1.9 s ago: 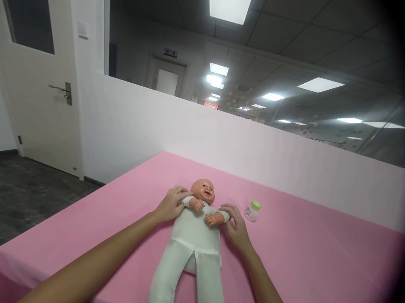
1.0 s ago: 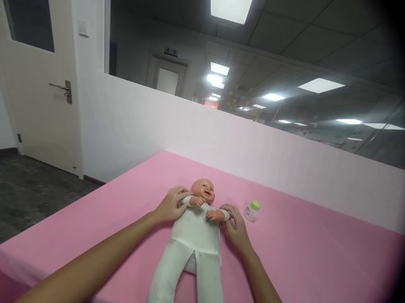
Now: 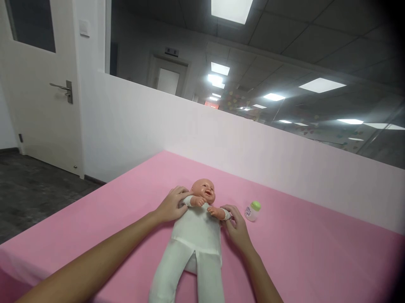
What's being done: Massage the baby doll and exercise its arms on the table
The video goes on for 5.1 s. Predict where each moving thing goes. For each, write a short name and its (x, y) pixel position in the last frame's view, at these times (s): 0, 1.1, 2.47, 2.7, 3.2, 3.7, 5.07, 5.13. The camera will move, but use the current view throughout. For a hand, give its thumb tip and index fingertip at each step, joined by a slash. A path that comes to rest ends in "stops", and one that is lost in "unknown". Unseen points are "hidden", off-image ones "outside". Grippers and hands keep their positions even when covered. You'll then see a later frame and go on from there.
left hand: (185, 205)/(196, 195) (185, 205)/(196, 195) (185, 203)/(190, 198) (186, 201)/(193, 196) (189, 195)/(190, 196) stops
right hand: (226, 218)/(221, 211) (227, 218)/(221, 211) (227, 218)/(221, 210) (225, 214)/(221, 206) (227, 209)/(224, 210) unknown

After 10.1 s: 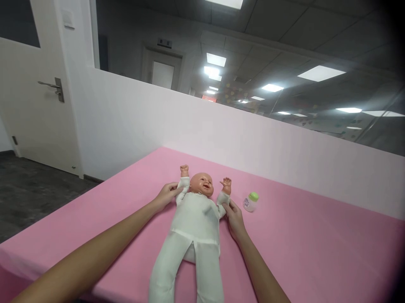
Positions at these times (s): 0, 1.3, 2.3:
left hand: (186, 189)/(186, 189) (185, 189)/(186, 190) (183, 188)/(175, 197)

